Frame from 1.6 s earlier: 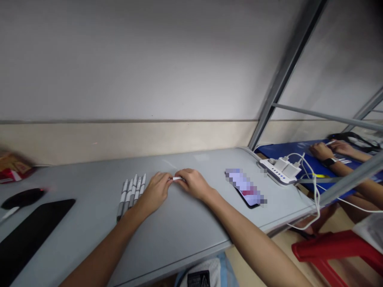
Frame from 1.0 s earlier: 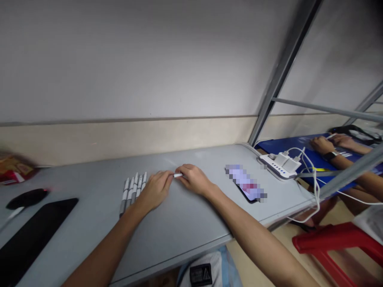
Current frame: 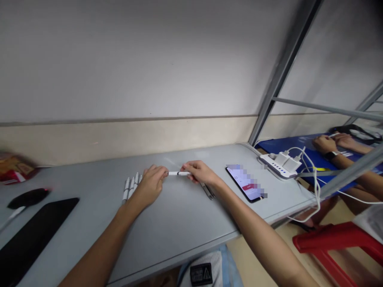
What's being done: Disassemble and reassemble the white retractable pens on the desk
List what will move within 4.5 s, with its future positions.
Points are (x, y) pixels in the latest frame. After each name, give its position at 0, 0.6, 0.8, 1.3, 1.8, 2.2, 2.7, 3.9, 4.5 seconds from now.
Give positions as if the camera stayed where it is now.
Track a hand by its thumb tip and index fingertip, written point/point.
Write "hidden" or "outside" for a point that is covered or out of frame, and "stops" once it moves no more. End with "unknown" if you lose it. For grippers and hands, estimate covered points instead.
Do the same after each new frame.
white retractable pen with gray grip: (172, 173) (167, 173) (169, 174) (199, 165) (200, 167) (199, 167) (199, 168) (205, 192) (205, 192)
white retractable pen with gray grip: hidden hidden hidden hidden hidden hidden (152, 181) (174, 179) (160, 168)
left hand: (163, 175)/(167, 180) (157, 176)/(162, 180) (159, 175)/(164, 181) (159, 171)/(159, 171) (149, 178)/(149, 180) (152, 179)/(152, 177) (156, 179)/(157, 175) (177, 180)/(177, 181) (159, 171)/(161, 171)
right hand: (184, 166)/(181, 174) (179, 173)/(179, 178) (181, 171)/(179, 181) (200, 150)/(197, 147) (198, 152)/(196, 148) (197, 152)/(194, 149) (193, 160)/(192, 156) (179, 181)/(176, 171) (193, 178)/(192, 169)

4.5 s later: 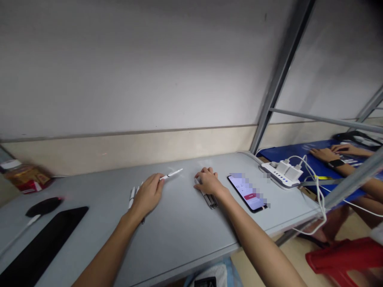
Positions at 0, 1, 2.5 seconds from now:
white retractable pen with gray grip: (165, 177) (174, 180) (175, 183)
left hand: (164, 180)/(165, 180) (171, 184)/(173, 186) (172, 185)/(172, 188)
right hand: (196, 186)/(195, 178) (187, 174)/(189, 188) (187, 182)/(186, 177)

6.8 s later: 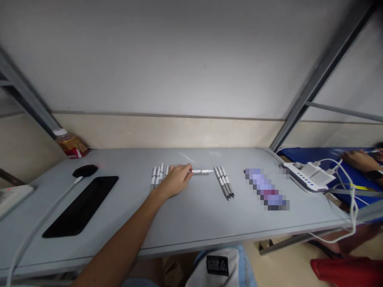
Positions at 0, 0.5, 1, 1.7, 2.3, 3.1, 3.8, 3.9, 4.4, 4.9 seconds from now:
white retractable pen with gray grip: (195, 171) (196, 171) (198, 172) (193, 170) (189, 162) (194, 167) stops
left hand: (192, 172)/(192, 175) (193, 173)/(193, 175) (195, 173)/(196, 176) (191, 170)/(191, 175) (187, 164)/(192, 161) (191, 169)/(194, 169) (193, 171)/(194, 174) stops

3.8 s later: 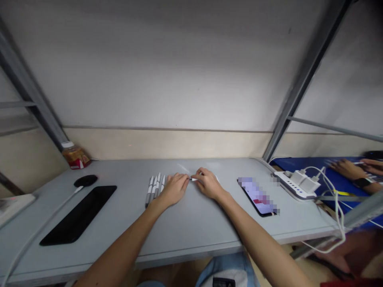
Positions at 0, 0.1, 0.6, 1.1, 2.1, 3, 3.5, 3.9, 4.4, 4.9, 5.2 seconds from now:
white retractable pen with gray grip: (191, 179) (192, 179) (192, 181) (190, 179) (190, 177) (187, 175) (189, 179) (189, 179) (200, 172) (217, 178) (216, 177)
left hand: (188, 181)/(190, 183) (189, 181)/(190, 183) (190, 182)/(190, 186) (188, 181)/(188, 185) (186, 180)/(188, 183) (185, 178)/(186, 181) (184, 179)/(185, 185) (181, 180)/(183, 186) (186, 177)/(189, 178) (164, 172)/(162, 167) (161, 170)/(157, 167)
right hand: (198, 181)/(191, 178) (198, 181)/(190, 178) (196, 182)/(192, 180) (197, 182)/(194, 177) (201, 177)/(201, 180) (200, 178)/(200, 177) (201, 176)/(201, 181) (198, 178)/(200, 187) (209, 162)/(206, 165) (216, 163)/(217, 162) (215, 162)/(215, 162)

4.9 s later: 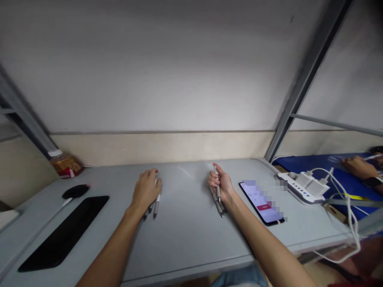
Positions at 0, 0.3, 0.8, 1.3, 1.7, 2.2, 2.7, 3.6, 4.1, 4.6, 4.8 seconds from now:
white retractable pen with gray grip: (217, 184) (216, 184) (216, 184) (215, 185) (216, 185) (215, 185) (210, 186) (211, 199) (212, 202) (215, 203) (213, 206)
white retractable pen with gray grip: (157, 202) (157, 202) (157, 202) (160, 201) (160, 199) (159, 200) (160, 198) (164, 197) (165, 197) (170, 195) (178, 194)
left hand: (160, 179)/(158, 173) (157, 177)/(153, 174) (165, 185)/(163, 179) (167, 186)/(168, 181) (166, 183)/(166, 181) (165, 184)/(161, 188) (168, 187)/(163, 192) (173, 188)/(168, 191) (172, 191)/(169, 192) (176, 191)/(174, 192) (184, 191)/(184, 193)
right hand: (215, 167)/(216, 167) (215, 167)/(215, 166) (214, 167)/(214, 166) (213, 167)/(212, 166) (213, 167)/(213, 167) (214, 166)/(216, 168) (206, 172)/(204, 171) (204, 186)/(204, 179) (204, 192)/(203, 185) (206, 190)/(204, 186) (202, 191)/(199, 183)

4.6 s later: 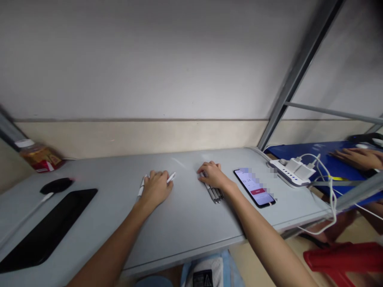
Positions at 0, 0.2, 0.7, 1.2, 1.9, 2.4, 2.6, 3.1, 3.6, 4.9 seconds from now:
white retractable pen with gray grip: (164, 185) (173, 183) (182, 173) (181, 173) (179, 173) (178, 175) (179, 174) (178, 174) (180, 175) (188, 183)
left hand: (170, 181)/(168, 182) (179, 180)/(178, 182) (181, 176)/(183, 175) (179, 176)/(182, 178) (171, 176)/(173, 181) (175, 175)/(175, 180) (175, 174)/(176, 177) (173, 175)/(174, 181) (174, 176)/(176, 181) (180, 185)/(185, 189)
right hand: (201, 178)/(199, 175) (196, 179)/(194, 171) (195, 167)/(197, 175) (194, 167)/(197, 179) (192, 167)/(198, 178) (191, 170)/(194, 178) (192, 169)/(194, 178) (191, 169)/(196, 179) (192, 169)/(196, 178) (193, 186)/(192, 189)

